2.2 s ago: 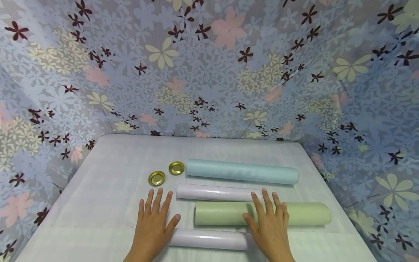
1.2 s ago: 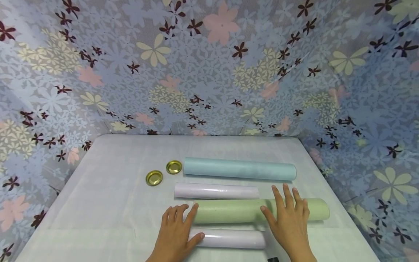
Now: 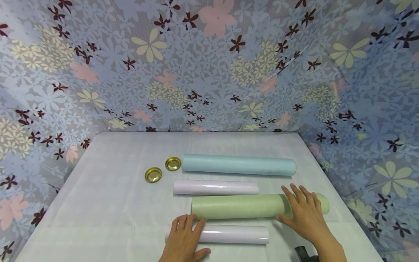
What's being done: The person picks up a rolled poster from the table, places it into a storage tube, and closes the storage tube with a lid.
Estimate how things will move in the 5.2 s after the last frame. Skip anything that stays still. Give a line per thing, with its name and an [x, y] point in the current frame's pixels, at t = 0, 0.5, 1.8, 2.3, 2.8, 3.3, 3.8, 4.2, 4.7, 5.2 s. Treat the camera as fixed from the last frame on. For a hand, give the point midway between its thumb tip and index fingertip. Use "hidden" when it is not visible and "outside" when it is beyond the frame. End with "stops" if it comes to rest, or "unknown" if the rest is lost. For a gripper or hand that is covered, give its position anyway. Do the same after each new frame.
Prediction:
white rolled poster: [217, 234] [217, 234] [216, 238] [214, 240] [212, 241] [212, 242] [209, 239] [204, 233] [197, 225] [186, 218]
light green storage tube: [260, 206] [260, 206] [260, 208] [260, 207] [261, 208] [262, 207] [262, 202] [264, 199] [267, 195] [270, 194]
left hand: [213, 233] [211, 234] [209, 236] [204, 237] [202, 238] [201, 237] [199, 235] [195, 230] [189, 222] [178, 216]
right hand: [284, 201] [282, 203] [278, 206] [278, 206] [278, 207] [280, 205] [281, 200] [282, 197] [285, 195] [288, 193]

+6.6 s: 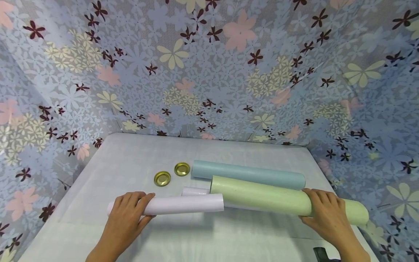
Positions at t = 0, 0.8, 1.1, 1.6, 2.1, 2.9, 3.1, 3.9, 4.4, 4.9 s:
white rolled poster: [166, 206] [155, 202] [151, 200] [151, 193] [155, 192] [169, 192] [173, 192] [189, 194] [194, 195] [201, 195]
light green storage tube: [289, 201] [295, 201] [296, 202] [296, 203] [294, 203] [288, 202] [286, 201] [280, 202] [277, 202] [273, 201]
left hand: [160, 206] [152, 200] [147, 199] [148, 192] [150, 192] [163, 192] [166, 192] [181, 193] [187, 194] [193, 195]
right hand: [305, 204] [311, 204] [312, 205] [315, 206] [312, 206] [307, 204] [306, 203] [299, 203] [296, 203] [294, 203]

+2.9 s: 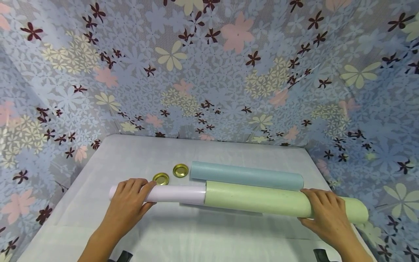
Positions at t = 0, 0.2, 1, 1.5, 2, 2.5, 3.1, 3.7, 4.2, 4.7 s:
white rolled poster: [168, 194] [171, 193] [187, 196] [193, 197] [199, 197] [203, 197] [205, 199] [207, 198] stops
light green storage tube: [286, 202] [284, 202] [278, 202] [275, 202] [271, 202] [269, 202] [268, 203] [271, 203] stops
left hand: [161, 193] [165, 194] [179, 194] [185, 195] [191, 196] [194, 197] [194, 199] [187, 197] [166, 194] [159, 196]
right hand: [305, 204] [304, 204] [297, 204] [294, 203] [292, 203] [289, 204] [288, 204] [291, 205] [293, 205] [294, 206]

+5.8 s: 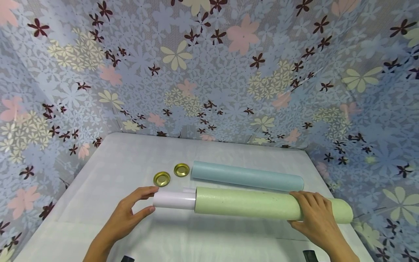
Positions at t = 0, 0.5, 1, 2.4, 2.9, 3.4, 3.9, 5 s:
white rolled poster: [211, 202] [214, 199] [223, 200] hidden hidden hidden hidden hidden
left hand: [163, 197] [166, 195] [175, 197] [198, 200] [200, 201] [194, 196] [180, 182] [177, 174]

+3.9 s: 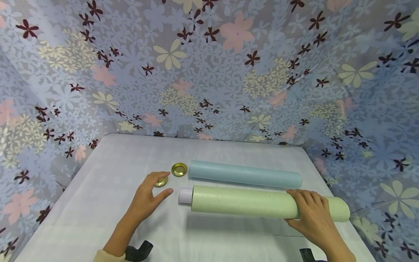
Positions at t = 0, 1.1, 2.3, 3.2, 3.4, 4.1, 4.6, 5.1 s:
round gold metal lid: [160, 180] [160, 180] [161, 178] [161, 178] [160, 178] [157, 174] [156, 171] [155, 170]
left hand: [177, 182] [174, 174] [172, 176] [171, 177] [170, 176] [169, 173] [168, 169] [168, 167]

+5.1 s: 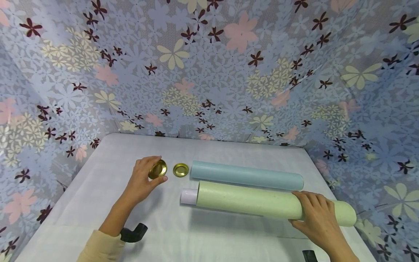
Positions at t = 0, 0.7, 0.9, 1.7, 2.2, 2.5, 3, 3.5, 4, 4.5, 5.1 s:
round gold metal lid: [157, 170] [159, 173] [162, 176] [171, 185] [180, 189] [184, 191] [191, 195] stops
left hand: [170, 167] [172, 170] [175, 174] [182, 182] [188, 187] [192, 188] [198, 192] stops
right hand: [296, 207] [296, 206] [296, 205] [297, 206] [298, 206] [297, 206] [295, 207] [295, 207] [294, 206] [287, 207] [286, 206]

